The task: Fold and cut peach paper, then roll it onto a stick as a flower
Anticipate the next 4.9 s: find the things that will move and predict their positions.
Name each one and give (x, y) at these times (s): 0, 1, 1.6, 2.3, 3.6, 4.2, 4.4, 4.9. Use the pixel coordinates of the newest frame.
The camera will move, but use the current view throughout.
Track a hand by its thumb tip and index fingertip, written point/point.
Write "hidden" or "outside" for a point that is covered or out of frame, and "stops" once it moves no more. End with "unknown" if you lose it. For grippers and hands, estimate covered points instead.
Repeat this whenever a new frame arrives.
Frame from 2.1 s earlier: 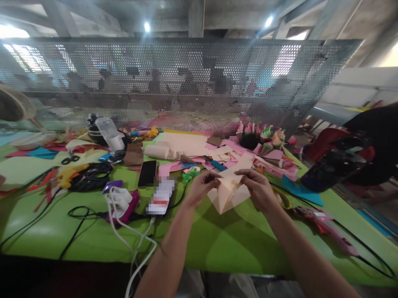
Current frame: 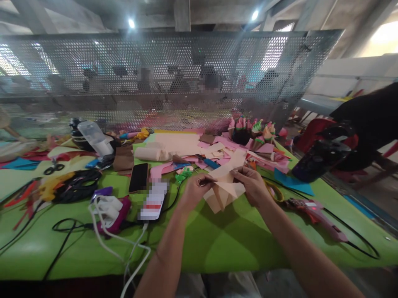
folded peach paper: (222, 190) (218, 183) stops
left hand: (215, 184)/(216, 182) (210, 177)/(212, 177) (214, 179)/(210, 174) (214, 178)/(213, 174) (214, 181)/(215, 183) (215, 185)/(219, 184) (216, 185)/(220, 187) (216, 185)/(218, 182)
right hand: (231, 171)/(232, 175) (223, 183)/(221, 172) (223, 175)/(225, 178) (225, 175)/(227, 174) (221, 179)/(220, 176) (217, 182)/(218, 180) stops

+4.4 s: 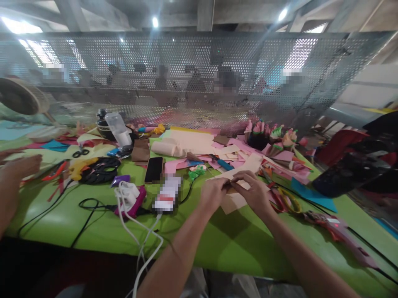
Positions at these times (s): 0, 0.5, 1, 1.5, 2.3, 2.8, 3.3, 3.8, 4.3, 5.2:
left hand: (229, 186)/(233, 188) (229, 186)/(232, 183) (232, 184)/(229, 179) (232, 182)/(231, 181) (227, 179)/(229, 180) (230, 178)/(229, 176) (230, 178)/(230, 178) (224, 175)/(227, 175) (220, 173)/(222, 174) (220, 174)/(222, 175)

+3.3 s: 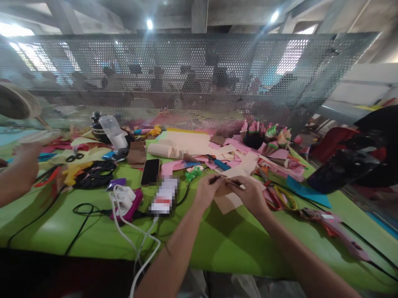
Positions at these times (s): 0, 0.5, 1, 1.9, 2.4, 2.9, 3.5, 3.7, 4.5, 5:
left hand: (226, 178)/(227, 178) (221, 176)/(223, 176) (216, 174)/(218, 175) (217, 175)/(218, 176) (224, 188)/(219, 191) (222, 176)/(217, 174) (229, 180)/(222, 176) (230, 183)/(223, 177) (227, 181)/(226, 183) (229, 188)/(233, 187)
right hand: (227, 182)/(226, 184) (229, 181)/(229, 176) (231, 178)/(231, 184) (229, 183)/(228, 183) (227, 184)/(228, 180) (234, 180)/(235, 180) (232, 180)/(234, 183) stops

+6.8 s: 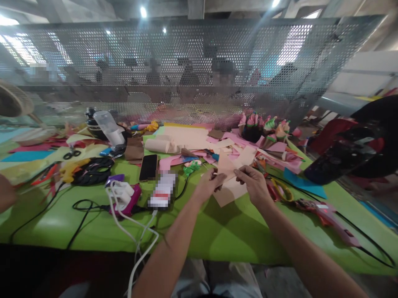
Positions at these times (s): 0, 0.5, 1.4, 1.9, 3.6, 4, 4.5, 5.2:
folded peach paper: (225, 167) (229, 167) (218, 173) (226, 172) (222, 173) (221, 174) (223, 176) (224, 173)
left hand: (229, 175)/(224, 176) (232, 182)/(228, 183) (220, 173)/(214, 169) (217, 168)/(218, 167) (222, 175)/(221, 177) (222, 174)/(221, 176) (222, 173)/(227, 175) (227, 176)/(222, 176)
right hand: (233, 171)/(238, 179) (238, 168)/(242, 176) (233, 172)/(229, 170) (236, 171)/(237, 171) (233, 171)/(231, 170) (230, 176)/(230, 174) (234, 177)/(231, 174) (233, 174)/(229, 169)

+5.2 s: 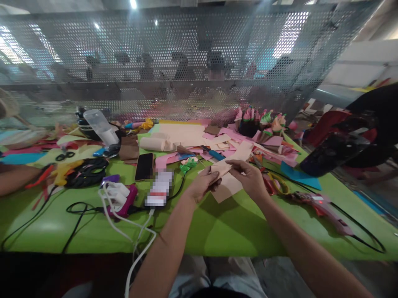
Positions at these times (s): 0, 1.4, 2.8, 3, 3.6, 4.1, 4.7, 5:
folded peach paper: (221, 170) (219, 170) (219, 169) (218, 171) (216, 173) stops
left hand: (223, 172)/(218, 173) (223, 172)/(216, 173) (217, 166)/(215, 162) (218, 166)/(216, 165) (215, 164)/(213, 169) (215, 163)/(213, 169) (215, 164)/(213, 170) (212, 162)/(210, 168)
right hand: (230, 170)/(226, 165) (229, 168)/(226, 167) (231, 167)/(231, 168) (229, 169)/(229, 169) (225, 171)/(223, 170) (224, 173)/(224, 176) (222, 175)/(223, 178) (223, 176)/(223, 178)

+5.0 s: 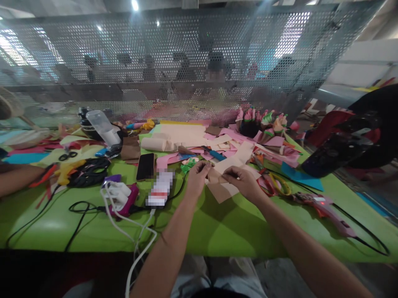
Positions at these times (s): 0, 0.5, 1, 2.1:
folded peach paper: (215, 175) (216, 171) (220, 172) (224, 167)
left hand: (212, 162)/(211, 168) (223, 170)/(218, 174) (228, 176)/(222, 178) (222, 170)/(217, 174)
right hand: (224, 176)/(224, 179) (224, 174)/(227, 181) (224, 173)/(226, 177) (232, 167)/(231, 174)

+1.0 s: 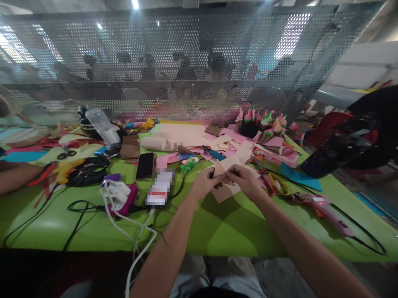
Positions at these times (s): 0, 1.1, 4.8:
folded peach paper: (220, 171) (224, 167) (211, 159)
left hand: (228, 175)/(222, 178) (222, 169)/(217, 174) (210, 161)/(211, 172)
right hand: (224, 172)/(226, 177) (231, 167)/(231, 173) unknown

